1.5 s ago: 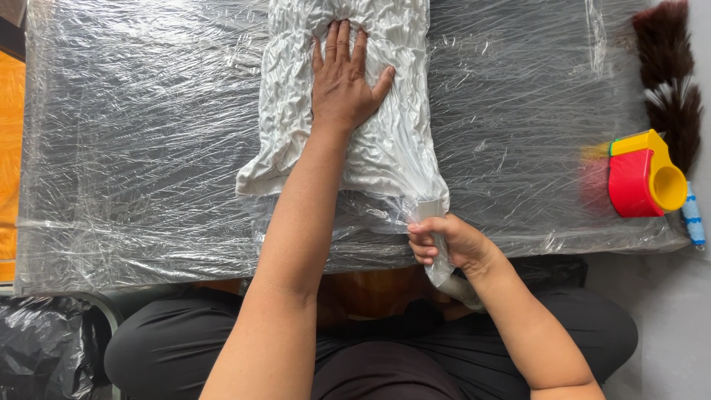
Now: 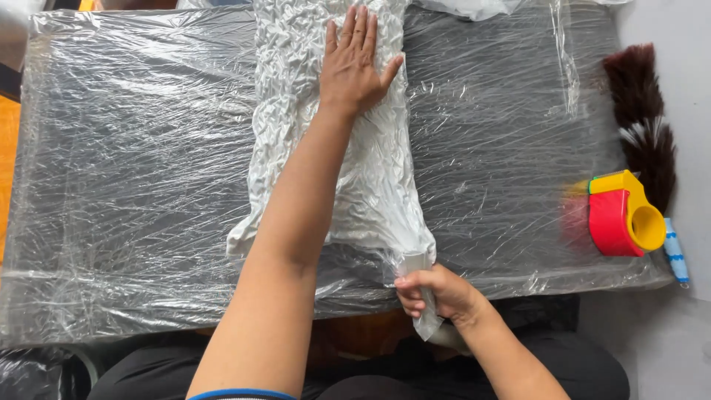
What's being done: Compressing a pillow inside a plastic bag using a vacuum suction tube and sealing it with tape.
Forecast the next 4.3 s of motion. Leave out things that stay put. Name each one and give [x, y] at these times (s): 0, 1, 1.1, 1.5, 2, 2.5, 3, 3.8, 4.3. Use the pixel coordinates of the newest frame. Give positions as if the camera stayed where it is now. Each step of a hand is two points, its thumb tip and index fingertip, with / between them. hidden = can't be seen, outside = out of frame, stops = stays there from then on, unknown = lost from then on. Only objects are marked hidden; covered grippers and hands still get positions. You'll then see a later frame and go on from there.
white pillow in clear plastic bag: [331, 117] [330, 119] [333, 119] [337, 121] [325, 137] [328, 147] [329, 137] [329, 136] [331, 129]
left hand: [399, 57]/[369, 15] [388, 27]/[365, 11] [379, 33]/[362, 1] unknown
right hand: [402, 284]/[410, 289] [403, 294]/[410, 295] [405, 292]/[405, 293] [412, 295]/[409, 292] [407, 288]/[420, 292] [411, 290]/[428, 299] [408, 289]/[415, 295] [408, 286]/[421, 292] [409, 282]/[425, 289]

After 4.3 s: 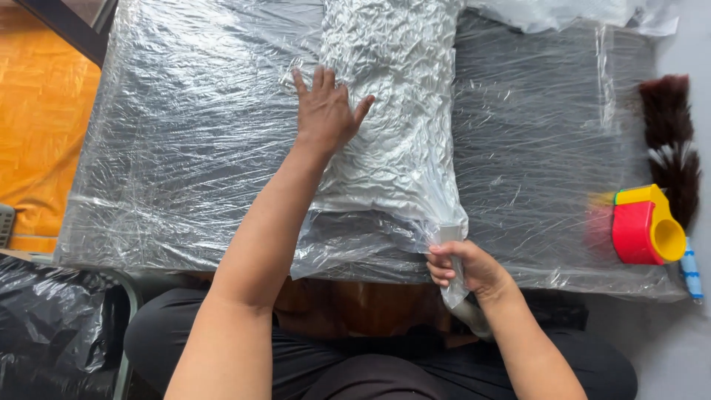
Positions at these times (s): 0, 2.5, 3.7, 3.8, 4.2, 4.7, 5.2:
white pillow in clear plastic bag: [387, 100] [396, 89] [393, 97] [393, 98] [399, 103] stops

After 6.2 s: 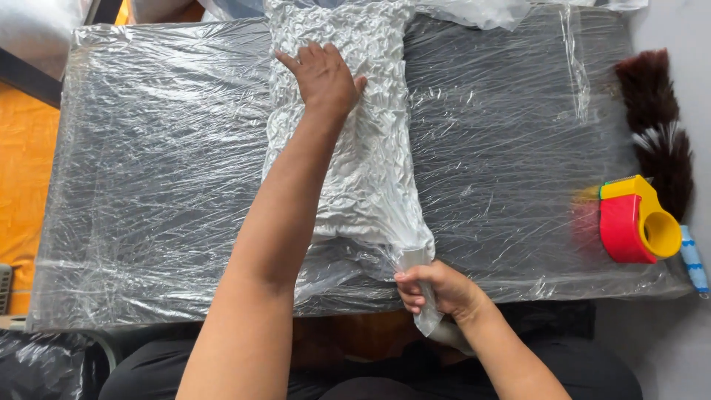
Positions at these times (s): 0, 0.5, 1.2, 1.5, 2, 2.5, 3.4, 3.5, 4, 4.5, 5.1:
white pillow in clear plastic bag: [344, 124] [339, 120] [341, 120] [340, 119] [329, 128] [317, 147] [318, 156] [318, 157] [320, 156] [321, 155] [313, 164]
gray vacuum suction tube: [427, 308] [422, 301] [423, 305] [422, 296] [423, 301] [421, 310] [420, 319] [420, 320] [420, 325] [414, 324] [412, 331]
left hand: [362, 74]/[322, 59] [416, 57]/[384, 17] [414, 42]/[386, 9] [400, 40]/[390, 23] [449, 227]/[408, 231] [443, 226]/[414, 222] [429, 343]/[416, 325] [429, 346]/[418, 328] [430, 358]/[415, 338] [428, 361]/[414, 344] [427, 363]/[414, 338]
right hand: [402, 278]/[416, 286] [397, 280]/[409, 284] [402, 284]/[406, 285] [400, 275]/[414, 281] [398, 270]/[415, 281] [398, 270]/[414, 282] [398, 270]/[419, 283] [398, 270]/[418, 283] [401, 268]/[420, 280] [401, 260]/[420, 275] [391, 267]/[404, 277]

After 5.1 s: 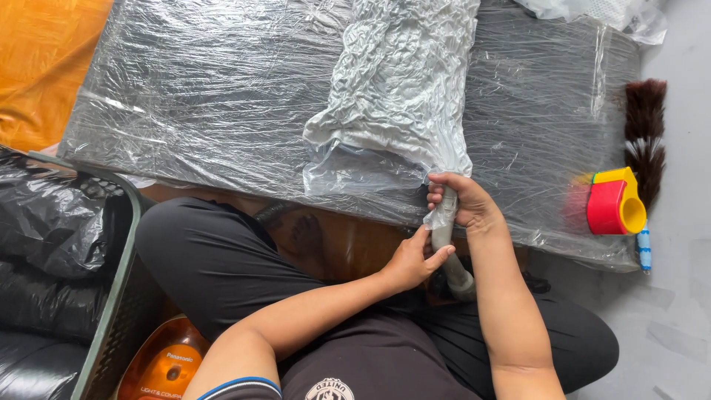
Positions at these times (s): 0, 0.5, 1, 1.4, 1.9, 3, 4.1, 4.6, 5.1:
white pillow in clear plastic bag: [402, 67] [402, 66] [401, 65] [407, 65] [414, 65] [412, 64] hidden hidden [377, 121]
gray vacuum suction tube: [442, 228] [439, 229] [443, 252] [417, 262] [383, 254] [376, 268] hidden hidden hidden
left hand: [455, 249]/[440, 236] [450, 254]/[436, 242] [448, 280]/[432, 267] [424, 285]/[413, 269] [393, 273]/[378, 264] [367, 258]/[371, 240] outside outside outside
right hand: [436, 174]/[445, 185] [430, 174]/[434, 183] [432, 163]/[441, 174] [455, 169]/[469, 165] [474, 169]/[480, 180] [468, 182]/[478, 194] unknown

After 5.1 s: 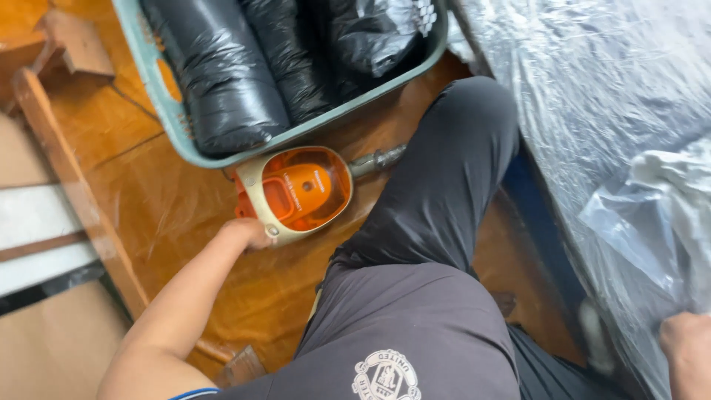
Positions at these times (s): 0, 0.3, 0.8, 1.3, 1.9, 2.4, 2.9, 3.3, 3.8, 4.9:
white pillow in clear plastic bag: [678, 200] outside outside outside outside outside outside outside outside outside
left hand: [273, 242]/[254, 246] [470, 150]/[441, 152] outside outside outside outside outside/[692, 194] outside outside [698, 361]/[682, 346]
right hand: [682, 324]/[689, 333] [708, 353]/[701, 364] [708, 356]/[686, 362] [697, 347]/[676, 348] [671, 309]/[631, 310] [643, 321]/[648, 326] [629, 315]/[624, 317] outside outside [681, 351]/[671, 359]

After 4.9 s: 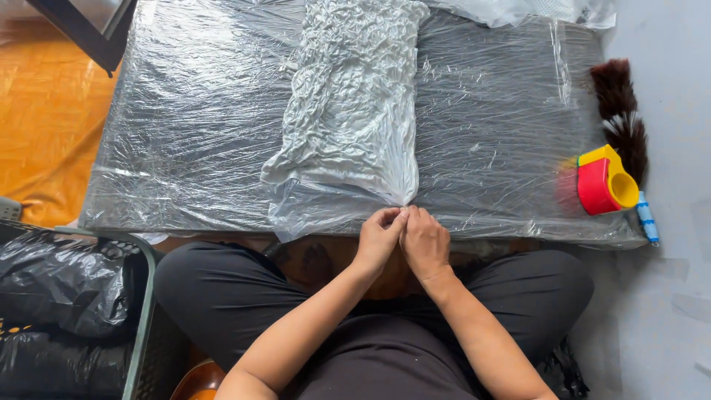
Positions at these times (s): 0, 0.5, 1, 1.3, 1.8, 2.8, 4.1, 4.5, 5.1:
white pillow in clear plastic bag: [353, 94] [358, 95] [357, 93] [355, 92] [357, 93] [382, 121] [385, 162] [374, 137] [352, 111]
strip of clear tape: hidden hidden hidden hidden hidden outside outside outside [499, 218]
left hand: [407, 212]/[404, 210] [417, 211]/[409, 207] [409, 207]/[410, 207] [413, 208]/[412, 209] [410, 209]/[411, 210] [400, 218]/[402, 219] [392, 213]/[393, 213] [397, 216]/[398, 217] [399, 214]/[403, 218]
right hand: [404, 214]/[411, 221] [403, 230]/[415, 209] [409, 233]/[412, 206] [408, 230]/[410, 218] [405, 240]/[411, 218] [595, 332]/[596, 330] outside [644, 374]/[657, 370] [491, 253]/[498, 227]

